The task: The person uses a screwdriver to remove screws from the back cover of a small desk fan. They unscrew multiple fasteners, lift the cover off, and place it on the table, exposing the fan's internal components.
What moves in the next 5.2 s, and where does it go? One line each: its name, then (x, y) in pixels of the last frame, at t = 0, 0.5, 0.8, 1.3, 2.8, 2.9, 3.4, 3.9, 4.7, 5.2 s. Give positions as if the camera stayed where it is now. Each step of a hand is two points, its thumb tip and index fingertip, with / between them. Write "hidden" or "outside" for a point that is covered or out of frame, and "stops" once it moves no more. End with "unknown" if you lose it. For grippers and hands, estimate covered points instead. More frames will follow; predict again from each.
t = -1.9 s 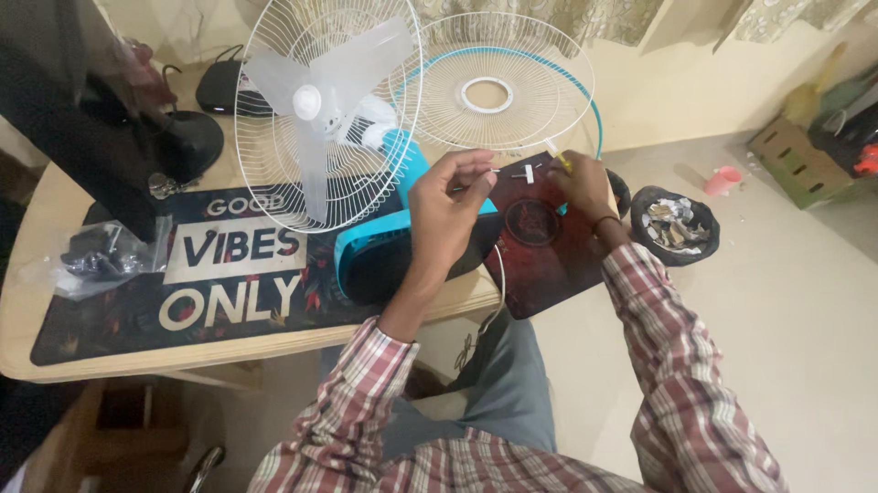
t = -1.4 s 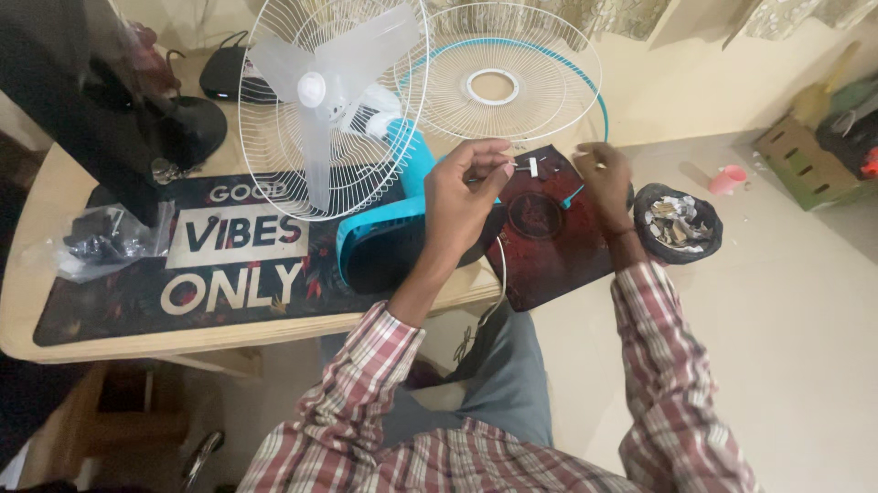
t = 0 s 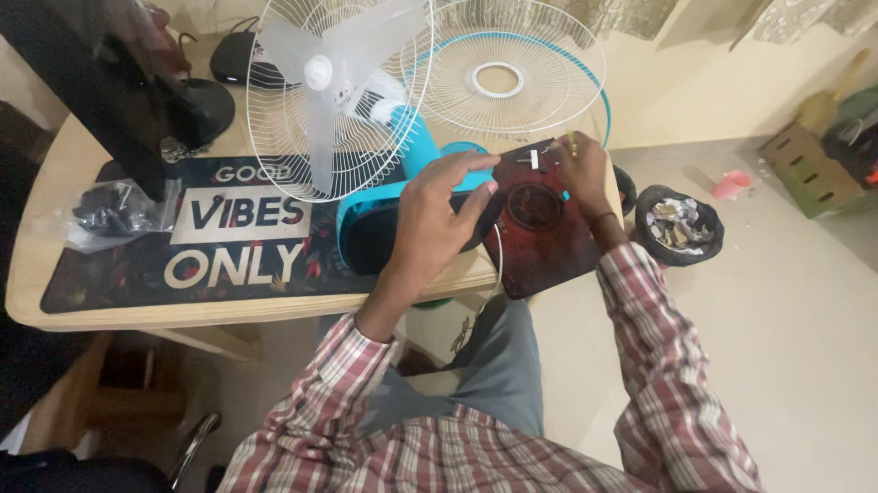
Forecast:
yellow-handled screwdriver: (572, 145) (526, 152) (544, 147) (642, 171) (511, 182) (509, 185) (514, 192) (523, 191) (538, 191) (538, 191)
black plastic base cover: (405, 233) (405, 233) (405, 233) (405, 233) (421, 242) (421, 244) (413, 260) (434, 260) (701, 216) (648, 216)
left hand: (491, 187)/(489, 161) (479, 188)/(479, 165) (492, 197)/(493, 171) (527, 231)/(527, 198) (438, 246)/(426, 212) (398, 255)/(373, 224) (358, 262)/(332, 243) (367, 227)/(356, 207) (531, 207)/(537, 177) (509, 271)/(509, 240)
right hand: (556, 144)/(560, 145) (525, 154)/(528, 153) (535, 152)/(540, 145) (620, 178)/(623, 180) (498, 211)/(520, 177) (489, 222)/(509, 188) (490, 219)/(505, 208) (519, 229)/(541, 228) (712, 264)/(724, 261) (636, 246)/(628, 230)

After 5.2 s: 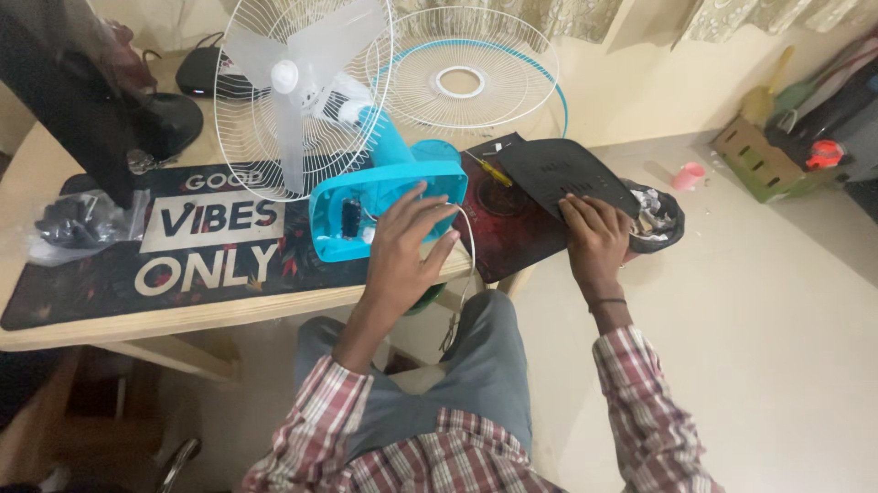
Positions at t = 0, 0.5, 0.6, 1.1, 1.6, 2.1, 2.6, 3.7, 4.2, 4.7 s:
black plastic base cover: (569, 179) (531, 157) (531, 156) (513, 154) (503, 148) (495, 150) stops
left hand: (456, 237)/(453, 209) (455, 245)/(449, 210) (454, 248)/(447, 212) (448, 261)/(443, 229) (450, 264)/(445, 229) (447, 262)/(429, 215) (391, 264)/(364, 223) (435, 191)/(424, 138) (391, 136)/(390, 135) (406, 149)/(409, 149)
right hand: (572, 215)/(564, 201) (539, 188)/(528, 172) (538, 187)/(526, 170) (518, 183)/(505, 164) (495, 194)/(497, 163) (544, 235)/(555, 217) (475, 214)/(477, 212) (498, 215)/(507, 193) (495, 193)/(504, 151) (501, 187)/(494, 176)

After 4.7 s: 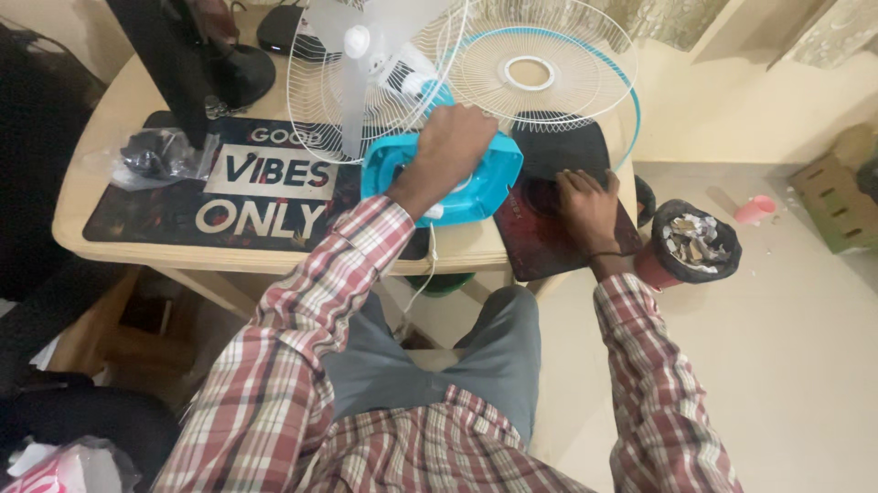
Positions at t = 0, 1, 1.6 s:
black plastic base cover: (561, 148) (573, 90) (555, 104)
left hand: (478, 134)/(480, 135) (495, 178)/(493, 147) (470, 197)/(464, 159)
right hand: (564, 188)/(559, 175) (628, 125)/(630, 115) (564, 139)/(568, 130)

